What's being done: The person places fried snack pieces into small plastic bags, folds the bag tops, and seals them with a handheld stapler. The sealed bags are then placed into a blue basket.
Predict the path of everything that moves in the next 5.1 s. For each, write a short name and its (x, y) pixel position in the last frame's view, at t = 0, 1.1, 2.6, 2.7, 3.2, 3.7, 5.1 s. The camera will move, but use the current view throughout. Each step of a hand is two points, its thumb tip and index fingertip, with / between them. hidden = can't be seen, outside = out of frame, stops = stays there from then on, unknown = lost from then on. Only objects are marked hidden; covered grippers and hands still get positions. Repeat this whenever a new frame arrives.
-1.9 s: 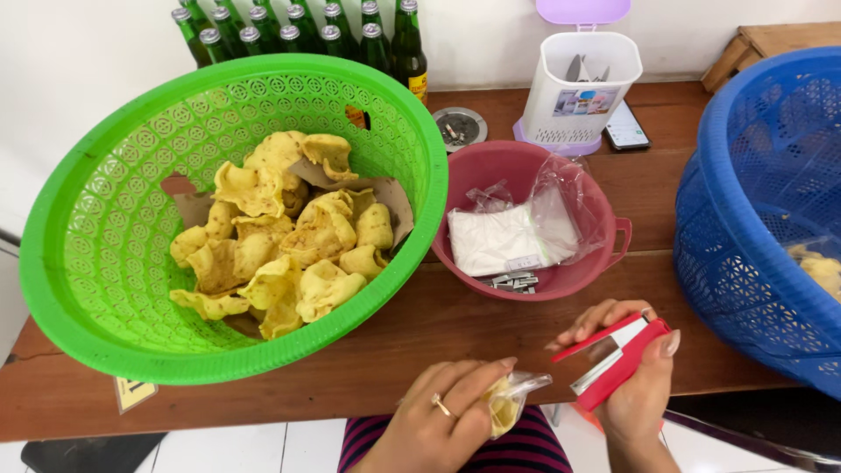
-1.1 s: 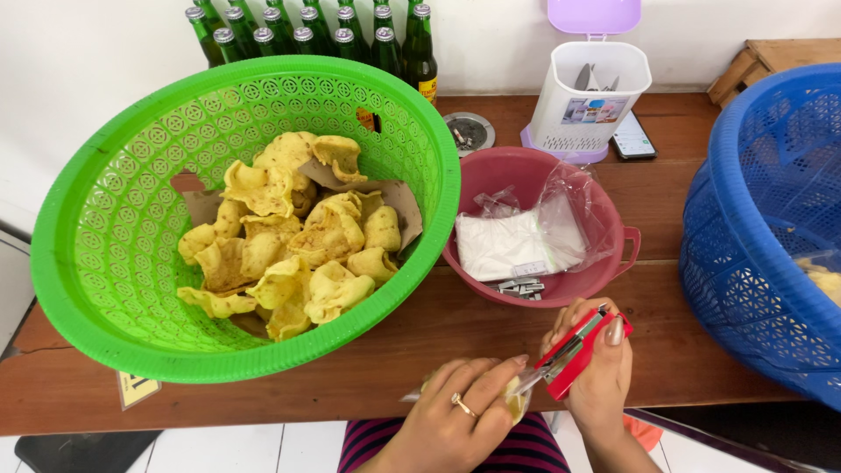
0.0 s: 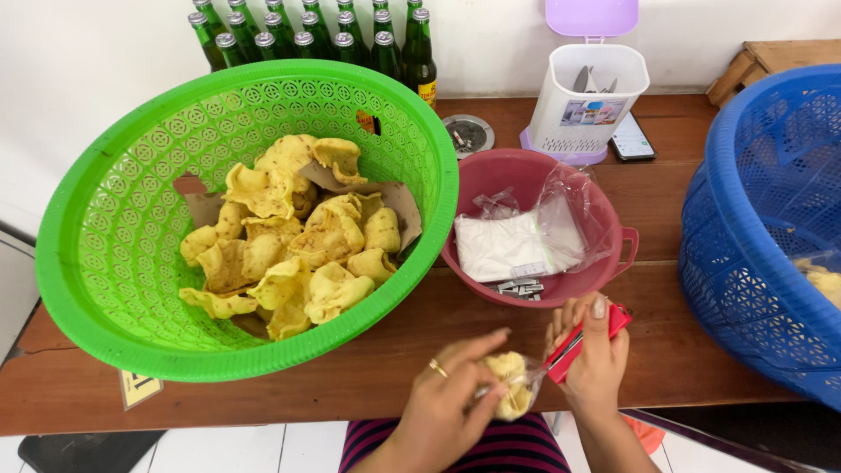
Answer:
red handheld stapler: (583, 342) (536, 346) (587, 314) (584, 311) (590, 317) (589, 314) (601, 310)
small plastic bag filled with snack: (510, 385) (499, 377) (532, 348) (536, 346) (545, 348) (543, 346) (518, 342)
left hand: (498, 387)/(487, 384) (492, 333)/(489, 320) (517, 332)/(509, 319) (521, 335)/(514, 322) (535, 339)/(523, 327) (540, 342)/(522, 327) (528, 358)/(520, 315)
right hand: (598, 301)/(576, 325) (525, 354)/(512, 318) (588, 272)/(572, 287) (589, 269)/(571, 285) (595, 274)/(577, 295) (597, 270)/(579, 298) (634, 270)/(599, 283)

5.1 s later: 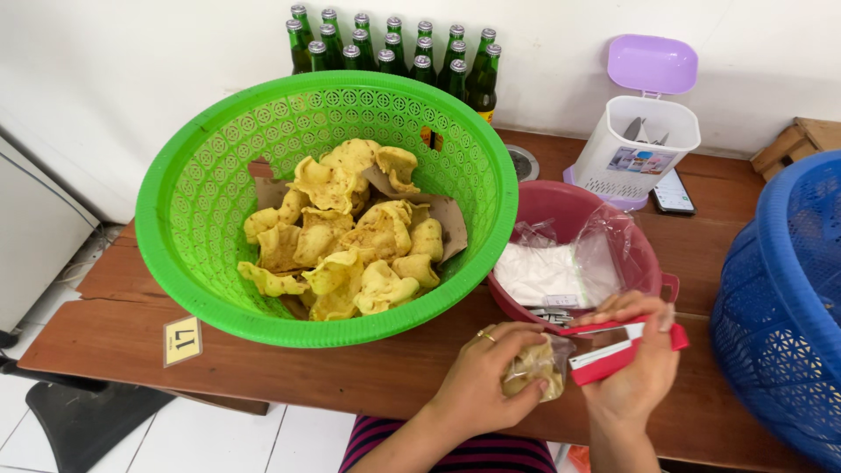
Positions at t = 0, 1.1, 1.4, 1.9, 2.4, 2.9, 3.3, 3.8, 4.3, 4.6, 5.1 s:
red handheld stapler: (623, 348) (593, 356) (592, 358) (596, 360) (588, 353) (588, 352) (590, 356) (593, 358) (685, 379) (699, 408) (587, 396)
small plastic bag filled with snack: (536, 367) (530, 372) (525, 371) (529, 374) (548, 382) (549, 387) (548, 393) (549, 396) (548, 390) (558, 380) (747, 300)
left hand: (544, 383)/(541, 340) (518, 364)/(524, 357) (523, 352)/(519, 336) (519, 358)/(517, 352) (538, 364)/(534, 356) (544, 369)/(538, 353) (562, 393)/(559, 361) (562, 392)/(555, 365) (555, 383)/(546, 360) (550, 368)/(552, 361) (712, 350)/(712, 369)
right hand: (661, 314)/(624, 322) (617, 330)/(592, 333) (614, 332)/(590, 336) (619, 332)/(596, 335) (584, 340)/(577, 326) (625, 361)/(580, 333) (642, 358)/(586, 341) (638, 353)/(585, 343) (787, 424)/(673, 370) (759, 443)/(672, 395) (604, 383)/(581, 358)

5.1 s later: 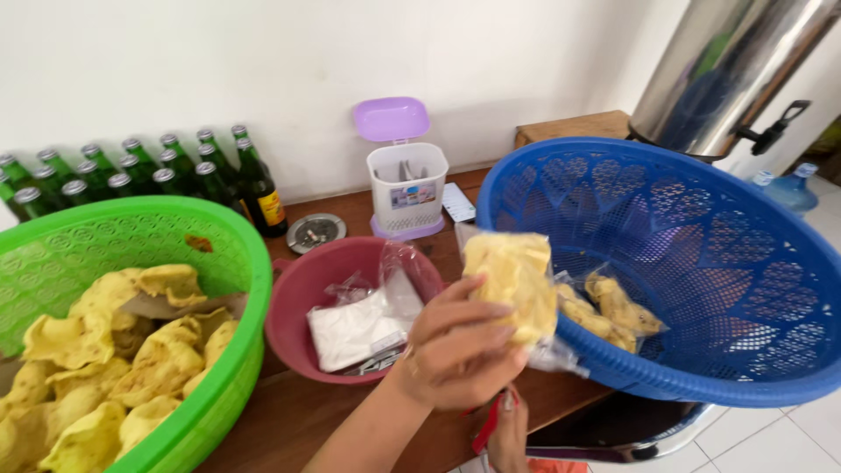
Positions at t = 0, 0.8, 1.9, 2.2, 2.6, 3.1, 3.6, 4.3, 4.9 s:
red handheld stapler: (490, 420) (463, 402) (432, 416) stops
small plastic bag filled with snack: (513, 289) (638, 299) hidden hidden hidden hidden hidden hidden hidden
clear plastic bag: hidden hidden (450, 279) (447, 275) (431, 271) (484, 379) (421, 431) outside (403, 450)
left hand: (527, 337)/(526, 358) (470, 274)/(466, 262) (195, 433)/(173, 417) (201, 433)/(184, 410) outside/(215, 455) (399, 405)/(404, 389) (415, 431)/(410, 439) (412, 466)/outside (382, 411)/(391, 423)
right hand: (509, 393)/(485, 379) (450, 412)/(470, 390) (455, 288)/(462, 266) (455, 280)/(459, 264) (461, 242)/(471, 235) (559, 343)/(562, 340) (440, 442)/(420, 414) outside/(435, 469) (439, 459)/(418, 424)

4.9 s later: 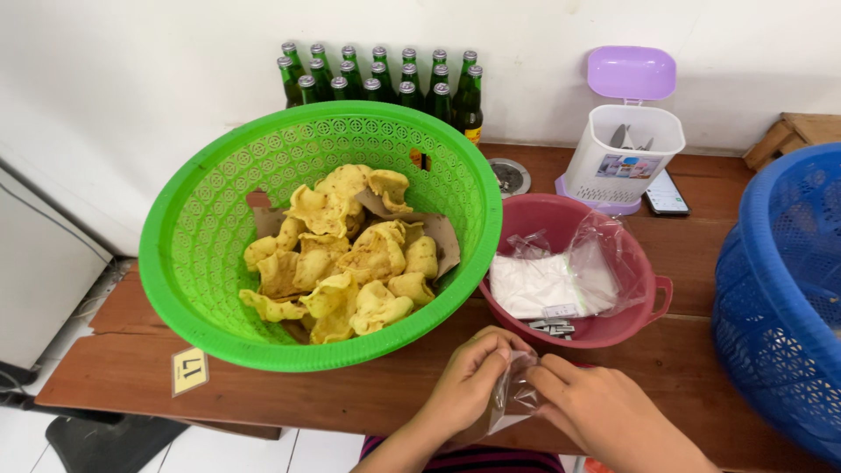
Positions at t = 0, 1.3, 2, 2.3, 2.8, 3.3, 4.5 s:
clear plastic bag: (513, 392) (509, 412) (517, 368) (497, 394) (471, 392) (426, 389) (473, 425)
yellow fried snack piece: (332, 305) (332, 305) (332, 305) (332, 305) (332, 305) (368, 304) (479, 386)
left hand: (506, 352)/(511, 365) (512, 445)/(527, 363) (470, 404)/(468, 391) (466, 462)/(469, 349) (475, 430)/(476, 356) (421, 398)/(434, 358) (461, 466)/(482, 384)
right hand: (540, 414)/(530, 377) (537, 426)/(530, 414) (554, 375)/(555, 367) (537, 421)/(528, 407) (497, 327)/(492, 309) (388, 297)/(361, 277) (551, 373)/(514, 347)

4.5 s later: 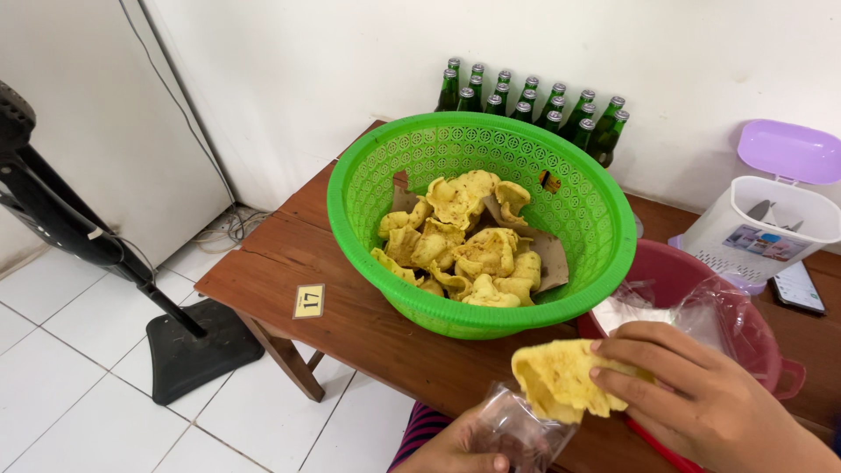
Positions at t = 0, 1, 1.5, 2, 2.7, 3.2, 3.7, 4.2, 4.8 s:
clear plastic bag: (523, 431) (548, 472) (533, 434) (441, 212) (434, 233) (438, 239) (438, 236) (454, 222) (452, 224)
yellow fried snack piece: (568, 378) (567, 444) (550, 398) (491, 145) (473, 172) (472, 179) (477, 177) (490, 171) (492, 181)
left hand: (507, 461)/(539, 400) (523, 448)/(551, 439) (547, 431)/(546, 364) (494, 172)/(488, 128) (479, 189)/(479, 157) (485, 196)/(483, 163) (483, 202)/(483, 166) (479, 191)/(480, 176) (484, 178)/(480, 166)
right hand: (624, 404)/(595, 366) (594, 447)/(589, 429) (583, 415)/(553, 375) (498, 165)/(489, 115) (482, 180)/(478, 165) (484, 185)/(483, 177) (485, 186)/(478, 175) (491, 175)/(490, 161) (489, 160)/(485, 136)

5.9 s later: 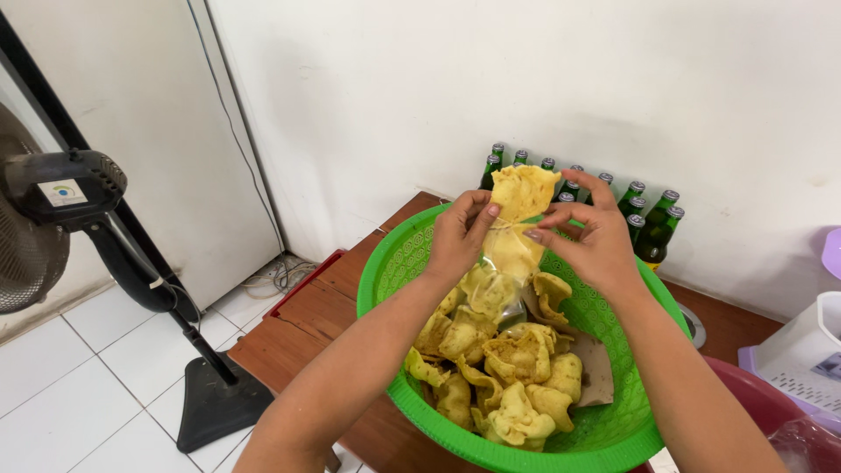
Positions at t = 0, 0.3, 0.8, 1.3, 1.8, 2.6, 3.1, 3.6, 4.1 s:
clear plastic bag: (503, 273) (511, 273) (510, 269) (504, 288) (494, 298) (509, 290) (493, 281) (498, 284) (487, 283)
yellow fried snack piece: (519, 217) (524, 220) (528, 219) (532, 240) (542, 261) (532, 268) (505, 236) (515, 242) (491, 289)
left hand: (495, 209)/(495, 199) (498, 207)/(502, 195) (495, 207)/(510, 206) (518, 241)/(516, 231) (516, 239)/(527, 235) (525, 246)/(528, 251) (486, 203)/(498, 212) (506, 214)/(521, 205) (500, 211)/(518, 199)
right hand: (534, 233)/(542, 228) (542, 222)/(553, 216) (550, 221)/(566, 219) (561, 212)/(566, 206) (571, 229)/(573, 220) (533, 240)/(546, 226) (524, 251)/(530, 236) (535, 237)/(542, 236) (528, 246)/(532, 242)

